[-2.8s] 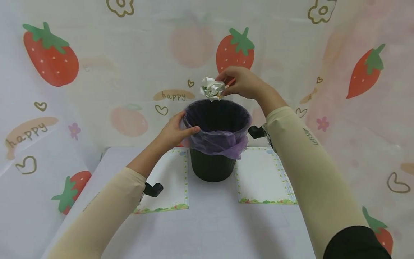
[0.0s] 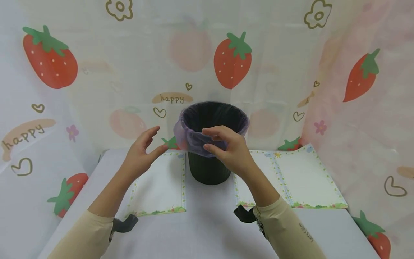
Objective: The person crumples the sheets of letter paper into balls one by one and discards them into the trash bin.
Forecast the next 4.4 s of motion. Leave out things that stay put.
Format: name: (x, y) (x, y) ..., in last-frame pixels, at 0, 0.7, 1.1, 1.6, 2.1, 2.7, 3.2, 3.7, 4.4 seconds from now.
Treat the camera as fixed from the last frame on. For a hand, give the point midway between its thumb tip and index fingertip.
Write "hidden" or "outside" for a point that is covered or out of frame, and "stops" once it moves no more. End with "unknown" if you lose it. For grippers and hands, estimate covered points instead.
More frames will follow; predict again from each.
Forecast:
letter paper sheet with decorated border: (160, 182) (160, 182) (160, 182) (160, 182) (158, 186) (148, 203) stops
left hand: (164, 137) (146, 168) (140, 182) (139, 192) (139, 197) (127, 216) stops
right hand: (201, 140) (182, 163) (178, 172) (177, 178) (177, 178) (171, 176) (168, 175) (167, 178) (175, 171)

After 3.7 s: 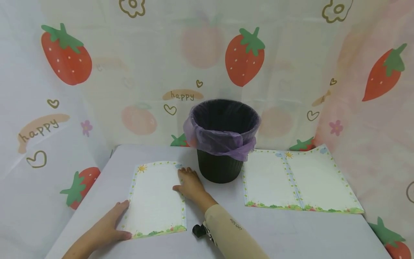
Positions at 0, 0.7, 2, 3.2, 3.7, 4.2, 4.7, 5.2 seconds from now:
letter paper sheet with decorated border: (157, 199) (157, 197) (148, 193) (158, 173) (188, 168) (208, 173) (214, 173) (214, 168)
left hand: (134, 213) (134, 212) (124, 194) (126, 181) (151, 173) (181, 173) (195, 168) (191, 164)
right hand: (175, 175) (184, 168) (173, 175) (193, 167) (221, 167) (233, 166) (233, 166) (235, 161)

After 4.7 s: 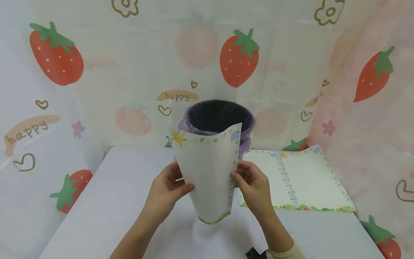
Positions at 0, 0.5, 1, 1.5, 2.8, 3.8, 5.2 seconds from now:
letter paper sheet with decorated border: (208, 174) (209, 170) (204, 173) (203, 180) (214, 174) (196, 162) (223, 175)
left hand: (190, 170) (186, 166) (187, 169) (187, 168) (203, 181) (179, 171) (210, 188)
right hand: (228, 167) (230, 162) (216, 175) (212, 185) (211, 192) (219, 172) (216, 181)

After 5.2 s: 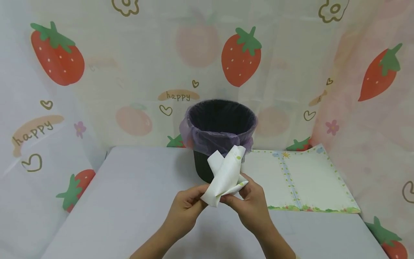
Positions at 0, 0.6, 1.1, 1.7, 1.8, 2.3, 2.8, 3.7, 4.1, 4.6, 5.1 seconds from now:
letter paper sheet with decorated border: (224, 176) (224, 181) (225, 182) (210, 178) (210, 179) (210, 189) (209, 194) (209, 191) stops
left hand: (211, 189) (207, 183) (212, 186) (200, 178) (200, 180) (201, 184) (199, 183) (200, 178) (204, 188) stops
right hand: (217, 182) (219, 182) (216, 181) (219, 171) (216, 177) (211, 187) (210, 195) (209, 188) (214, 187) stops

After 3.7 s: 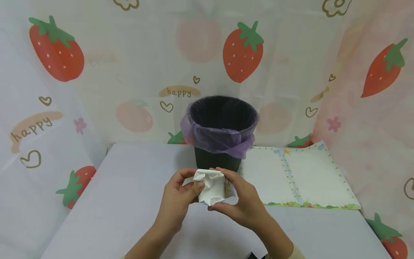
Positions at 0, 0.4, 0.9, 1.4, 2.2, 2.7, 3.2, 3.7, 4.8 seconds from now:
letter paper sheet with decorated border: (211, 187) (213, 186) (212, 187) (211, 186) (210, 188) (213, 183) (214, 191) (205, 186) (217, 199)
left hand: (201, 174) (206, 185) (205, 184) (206, 184) (204, 185) (206, 183) (207, 191) (195, 173) (206, 180)
right hand: (210, 184) (215, 183) (214, 183) (214, 181) (210, 185) (213, 179) (214, 190) (212, 192) (217, 196)

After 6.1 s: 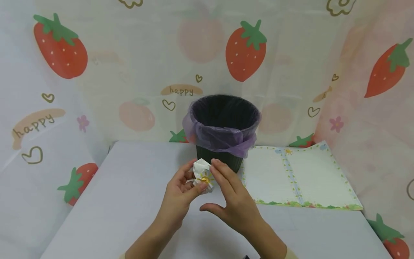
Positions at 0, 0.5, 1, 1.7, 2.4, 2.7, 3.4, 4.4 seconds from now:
letter paper sheet with decorated border: (202, 176) (206, 184) (208, 186) (212, 192) (215, 187) (211, 184) stops
left hand: (200, 169) (203, 178) (205, 179) (210, 189) (206, 183) (202, 181) stops
right hand: (204, 184) (205, 184) (207, 184) (210, 186) (212, 181) (212, 182) (215, 187) (209, 190)

